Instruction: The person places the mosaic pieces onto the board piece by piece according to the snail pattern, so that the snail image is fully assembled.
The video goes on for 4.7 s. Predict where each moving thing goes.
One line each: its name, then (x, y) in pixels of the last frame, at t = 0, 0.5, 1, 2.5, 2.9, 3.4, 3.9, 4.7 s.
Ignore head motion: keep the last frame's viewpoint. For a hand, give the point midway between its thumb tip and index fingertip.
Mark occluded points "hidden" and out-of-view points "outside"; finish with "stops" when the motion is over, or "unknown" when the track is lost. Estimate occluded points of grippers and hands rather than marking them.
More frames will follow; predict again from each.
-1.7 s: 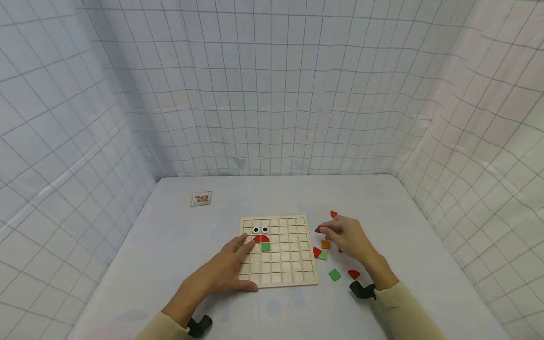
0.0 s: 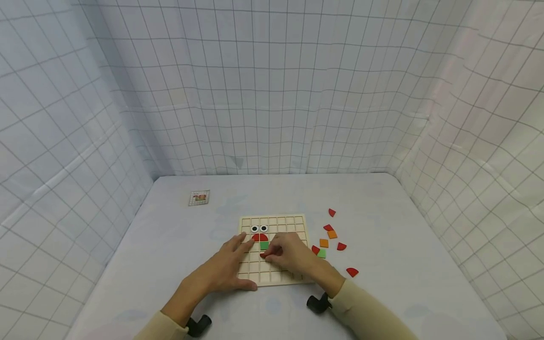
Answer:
light green square tile: (322, 253) (322, 253) (322, 253) (322, 253) (322, 253) (322, 253) (326, 256) (311, 246)
red quarter-circle tile: (315, 249) (315, 249) (315, 249) hidden (324, 248) stops
right hand: (257, 259) (255, 260) (254, 256) (301, 243) (312, 241) (313, 251) (314, 259) (301, 249)

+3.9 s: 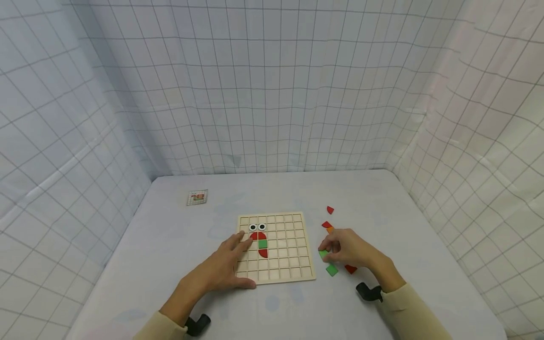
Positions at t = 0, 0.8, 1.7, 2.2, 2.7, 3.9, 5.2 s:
light green square tile: (324, 253) (309, 244) (280, 251) (273, 255) stops
right hand: (313, 257) (299, 247) (271, 253) (264, 255) (262, 256) (309, 258) (322, 270)

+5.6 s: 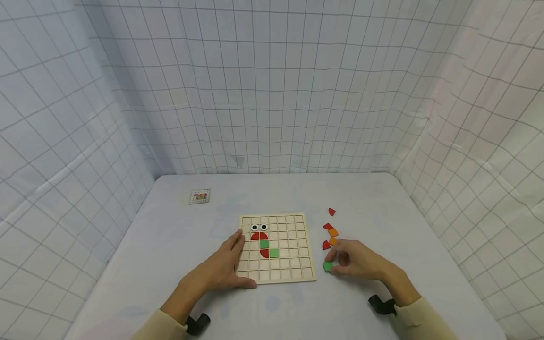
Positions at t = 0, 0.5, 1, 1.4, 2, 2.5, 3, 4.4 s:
green square tile: (327, 266) (314, 257) (300, 252) (290, 254) (284, 253) stops
right hand: (320, 268) (308, 257) (291, 254) (282, 256) (275, 255) (274, 256) (284, 254) (339, 271)

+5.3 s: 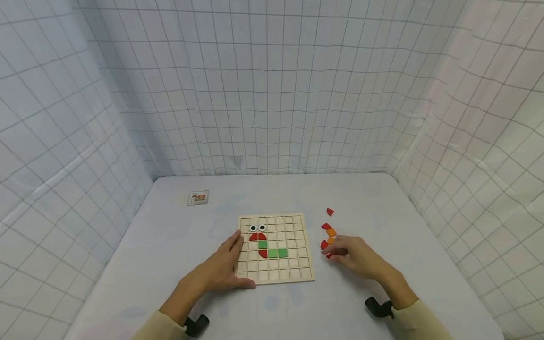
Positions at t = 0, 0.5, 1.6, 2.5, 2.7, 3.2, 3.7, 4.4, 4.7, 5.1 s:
red quarter-circle tile: (330, 254) (311, 244) (293, 249) stops
right hand: (318, 258) (299, 247) (281, 247) (283, 253) (287, 248) (304, 236) (316, 227) stops

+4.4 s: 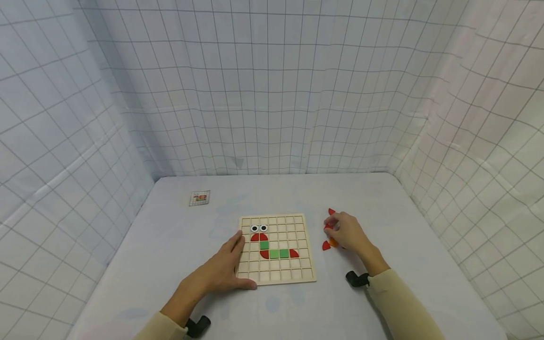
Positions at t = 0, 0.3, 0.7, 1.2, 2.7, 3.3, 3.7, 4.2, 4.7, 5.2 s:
red quarter-circle tile: (328, 226) (328, 226) (328, 225) (312, 227) (274, 234) stops
right hand: (316, 228) (316, 229) (315, 228) (303, 226) (264, 232) (263, 236) (267, 235) (293, 235) (314, 247) (315, 246)

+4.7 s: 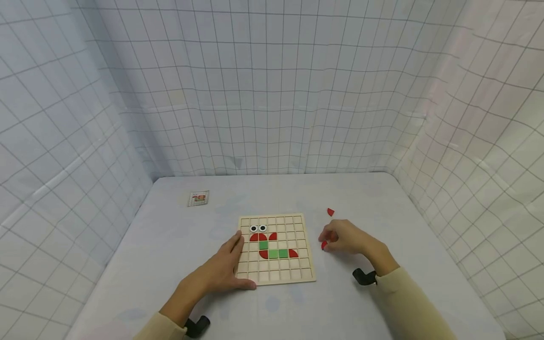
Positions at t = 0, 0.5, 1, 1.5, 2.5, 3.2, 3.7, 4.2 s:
red quarter-circle tile: (324, 245) (323, 244) (320, 240) (311, 237) (274, 244) stops
right hand: (313, 246) (314, 246) (312, 241) (303, 238) (266, 245) (264, 248) (262, 246) (264, 243)

